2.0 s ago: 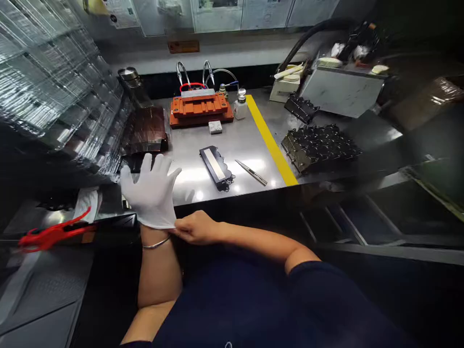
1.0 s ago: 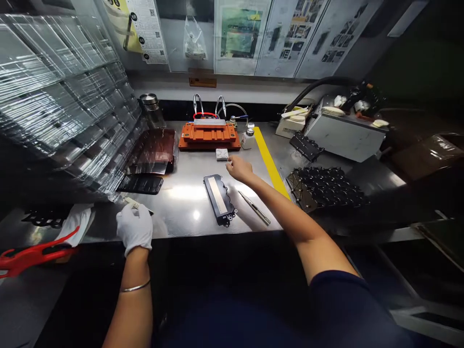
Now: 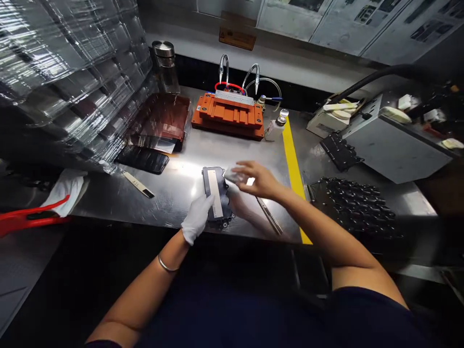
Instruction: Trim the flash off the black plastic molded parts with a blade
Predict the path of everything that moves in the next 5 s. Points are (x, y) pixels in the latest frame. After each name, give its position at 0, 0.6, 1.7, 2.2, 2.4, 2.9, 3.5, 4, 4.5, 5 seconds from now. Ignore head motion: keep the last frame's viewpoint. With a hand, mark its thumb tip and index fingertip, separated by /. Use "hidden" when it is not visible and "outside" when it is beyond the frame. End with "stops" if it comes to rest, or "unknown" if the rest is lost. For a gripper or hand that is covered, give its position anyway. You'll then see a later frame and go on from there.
black plastic molded part: (217, 193) (217, 195) (165, 277) (172, 282) (173, 292) (172, 297) (178, 299) (187, 300) (207, 308) (191, 330)
slim metal trimming blade: (269, 216) (269, 216) (216, 289) (215, 282) (210, 287) (206, 294) (231, 299) (230, 306) (220, 340) (216, 300)
small folded white cloth: (235, 176) (231, 147) (234, 146) stops
left hand: (218, 193)/(222, 195) (218, 194)/(222, 196) (175, 292)/(173, 288) (167, 287)/(176, 283) (166, 286)/(176, 279) (167, 291)/(176, 284) (179, 298)/(191, 294) (187, 302)/(204, 297) (185, 295)/(191, 294) (192, 299)/(189, 310)
right hand: (244, 179)/(237, 168) (231, 159)/(231, 145) (199, 295)/(205, 293) (217, 285)/(210, 281) (213, 287)/(207, 286) (210, 293)/(205, 295) (201, 347)/(217, 308) (202, 346)/(224, 320) (201, 328)/(201, 304) (216, 302)/(209, 283)

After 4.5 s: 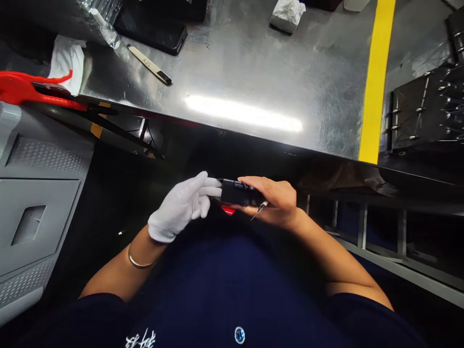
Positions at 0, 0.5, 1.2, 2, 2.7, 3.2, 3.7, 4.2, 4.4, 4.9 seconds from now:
black plastic molded part: (239, 193) (221, 209) (221, 220) (221, 240) (223, 217) (227, 217) (227, 215) (229, 216) (230, 211) (231, 204)
slim metal trimming blade: (259, 210) (252, 183) (249, 199) (253, 203) (238, 204) (245, 213) (242, 210) (246, 214) (249, 211) (248, 202)
left hand: (215, 182)/(220, 183) (222, 184)/(218, 196) (227, 197)/(221, 209) (235, 217)/(219, 228) (221, 193)/(217, 205) (226, 193)/(217, 205) (226, 192)/(218, 203) (228, 191)/(219, 203) (229, 188)/(221, 201) (227, 180)/(213, 199)
right hand: (233, 207)/(234, 185) (249, 189)/(240, 177) (244, 206)/(234, 192) (237, 204)/(237, 207) (240, 204)/(238, 215) (250, 209)/(253, 225) (245, 209)/(249, 223) (237, 235)/(249, 222) (235, 224)/(255, 221) (241, 209)/(254, 214)

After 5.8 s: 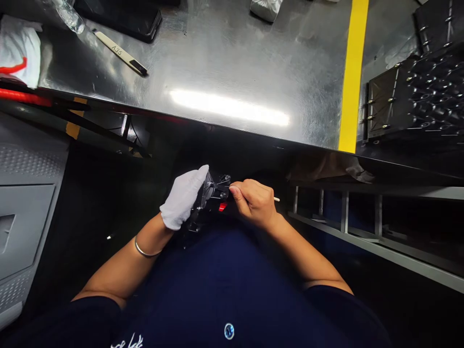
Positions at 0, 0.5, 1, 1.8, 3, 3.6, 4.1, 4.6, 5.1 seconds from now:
black plastic molded part: (206, 200) (213, 194) (218, 193) (189, 32) stops
black plastic molded part: hidden hidden hidden hidden (252, 115) (231, 150) stops
slim metal trimming blade: (243, 190) (230, 193) (238, 200) (277, 149) (271, 147) (261, 117) (290, 119) (293, 121) (290, 134)
left hand: (209, 167)/(204, 187) (207, 168)/(201, 188) (211, 172)/(206, 187) (264, 83)/(263, 47) unknown
right hand: (234, 187)/(230, 193) (233, 196)/(237, 210) (225, 219)/(242, 216) (279, 107)/(271, 120) (264, 145)/(264, 138) (259, 112)/(260, 122) (260, 109)/(263, 120) (265, 110)/(266, 122) (259, 133)/(262, 142)

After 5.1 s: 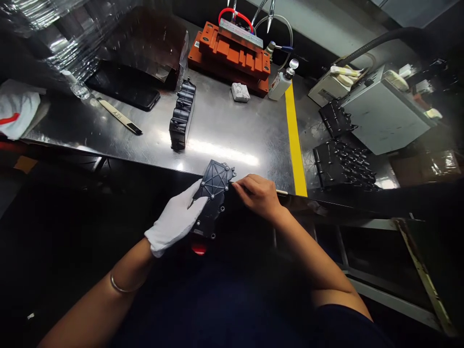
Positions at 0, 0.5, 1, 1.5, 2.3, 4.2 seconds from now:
black plastic molded part: (212, 197) (214, 196) (213, 196) (213, 195) (213, 195) (169, 211)
slim metal trimming blade: (258, 188) (261, 187) (261, 183) (259, 191) (255, 194) (225, 234)
left hand: (210, 196)/(208, 179) (209, 195)/(211, 179) (209, 195)/(212, 178) (209, 194)/(213, 178) (209, 194)/(213, 178) (182, 225)/(181, 210)
right hand: (235, 186)/(238, 191) (235, 186)/(238, 191) (234, 183)/(237, 188) (235, 185)/(236, 191) (237, 187)/(237, 193) (224, 210)/(218, 213)

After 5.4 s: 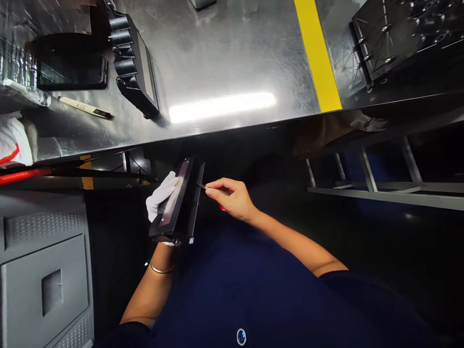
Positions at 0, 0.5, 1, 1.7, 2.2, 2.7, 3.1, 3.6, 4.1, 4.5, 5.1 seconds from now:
black plastic molded part: (180, 200) (173, 181) (144, 177) (136, 189) (136, 184) (176, 184) (196, 202) (184, 223) (185, 225) (200, 215) (204, 211)
slim metal trimming blade: (209, 188) (240, 182) (210, 182) (223, 176) (212, 191) (217, 208) (217, 176) (238, 173) (224, 166) (222, 170) (225, 170)
left hand: (176, 200)/(174, 190) (189, 192)/(186, 182) (167, 171)/(146, 162) (161, 181)/(134, 173) (166, 183)/(145, 175) (175, 176)/(179, 178) (202, 196)/(205, 190) (191, 210)/(206, 206) (188, 211)/(211, 219) (206, 211)/(216, 201) (207, 198)/(211, 192)
right hand: (206, 188)/(207, 187) (212, 190)/(212, 171) (209, 183)/(208, 182) (219, 179)/(223, 188) (209, 191)/(208, 192) (212, 215)/(211, 214) (211, 176)/(212, 179) (221, 187)/(222, 187) (223, 168)/(221, 171) (220, 172)/(219, 180) (227, 172)/(225, 181)

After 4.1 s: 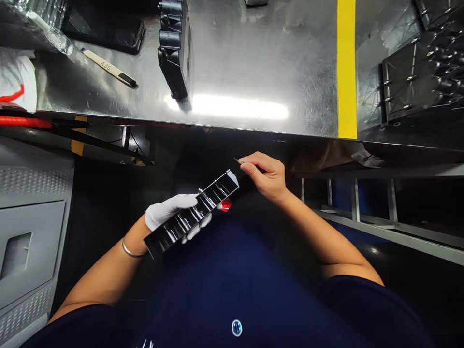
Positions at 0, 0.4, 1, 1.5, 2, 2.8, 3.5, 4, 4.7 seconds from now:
black plastic molded part: (192, 213) (208, 206) (211, 203) (214, 187) (219, 191) (215, 193) (220, 206) (217, 212) (212, 207)
slim metal trimming blade: (243, 163) (239, 167) (242, 168) (268, 183) (268, 187) (269, 188) (255, 201) (256, 193) (246, 196)
left hand: (199, 199)/(217, 212) (216, 203)/(224, 196) (219, 191)/(220, 186) (218, 205)/(202, 173) (222, 212)/(211, 177) (212, 201)/(207, 187) (210, 209)/(218, 198) (214, 210)/(217, 198) (213, 200)/(216, 197)
right hand: (243, 165)/(237, 168) (238, 168)/(232, 176) (246, 170)/(239, 178) (236, 195)/(251, 192) (237, 204)/(254, 199) (250, 188)/(250, 195) (247, 210)/(271, 215) (238, 239)/(249, 208) (233, 217)/(247, 198)

